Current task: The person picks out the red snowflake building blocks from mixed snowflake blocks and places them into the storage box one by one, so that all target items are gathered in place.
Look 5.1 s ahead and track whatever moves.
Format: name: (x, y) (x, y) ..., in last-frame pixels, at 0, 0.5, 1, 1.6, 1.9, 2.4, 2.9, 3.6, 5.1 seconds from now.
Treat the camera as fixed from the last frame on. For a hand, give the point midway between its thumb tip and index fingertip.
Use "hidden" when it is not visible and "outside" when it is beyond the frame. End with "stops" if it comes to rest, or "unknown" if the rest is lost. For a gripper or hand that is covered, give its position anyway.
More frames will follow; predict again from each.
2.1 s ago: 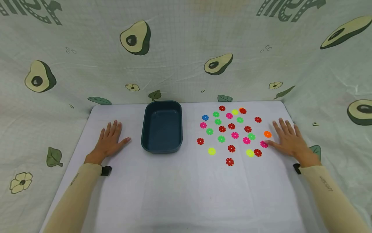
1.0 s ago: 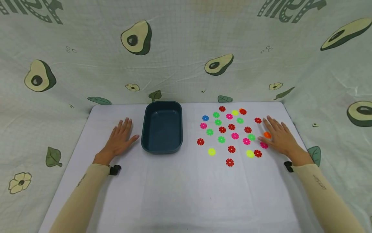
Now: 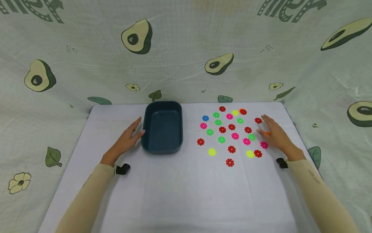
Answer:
red snowflake block: (258, 120) (258, 120) (258, 120) (258, 120) (258, 120) (258, 120) (257, 120) (257, 120) (240, 118)
right hand: (263, 124) (266, 121) (266, 120) (266, 119) (266, 119) (263, 119) (261, 118) (261, 120) (243, 116)

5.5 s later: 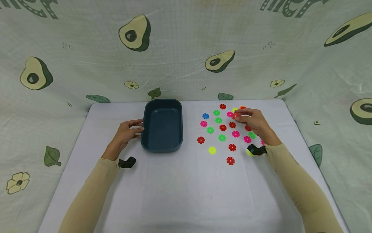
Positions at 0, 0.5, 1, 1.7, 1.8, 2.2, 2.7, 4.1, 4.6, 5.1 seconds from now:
red snowflake block: (235, 116) (224, 116) (213, 118) (201, 117) (199, 117) (192, 118) (186, 118) (165, 115) (158, 114) (157, 114)
right hand: (238, 114) (228, 114) (216, 116) (205, 115) (202, 115) (195, 116) (188, 116) (165, 113) (158, 112) (157, 112)

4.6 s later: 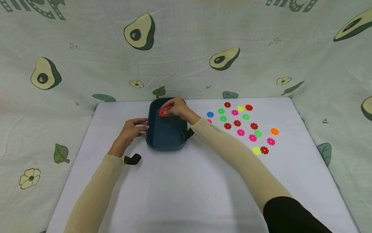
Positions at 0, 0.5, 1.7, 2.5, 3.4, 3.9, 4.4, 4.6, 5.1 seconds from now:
right hand: (162, 111) (161, 111) (162, 114) (161, 110) (173, 112) (191, 117) (215, 121) (225, 123) (243, 124)

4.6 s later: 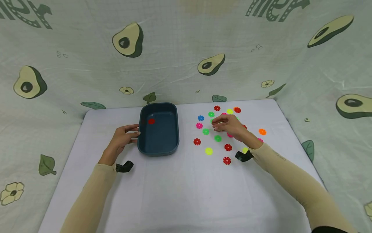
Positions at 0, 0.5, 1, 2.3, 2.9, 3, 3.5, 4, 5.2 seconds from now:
right hand: (215, 125) (231, 126) (239, 125) (250, 124) (250, 124) (249, 124) (246, 124) (244, 125) (243, 126)

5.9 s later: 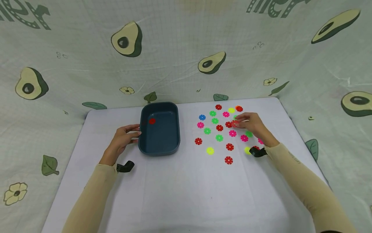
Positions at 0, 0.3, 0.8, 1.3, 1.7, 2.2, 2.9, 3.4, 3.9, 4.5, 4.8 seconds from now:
red snowflake block: (235, 124) (229, 123) (219, 123) (206, 122) (196, 123) (185, 121) (168, 122) (159, 123) (153, 124) (152, 125) (151, 125)
right hand: (238, 121) (232, 122) (221, 122) (207, 122) (198, 122) (186, 121) (168, 122) (159, 122) (154, 123) (152, 125) (151, 125)

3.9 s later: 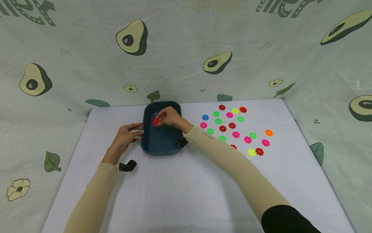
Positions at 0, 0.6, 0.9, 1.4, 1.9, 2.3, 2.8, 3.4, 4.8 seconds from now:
right hand: (157, 123) (155, 124) (154, 124) (155, 127) (156, 128) (155, 126) (156, 122) (157, 122) (191, 126)

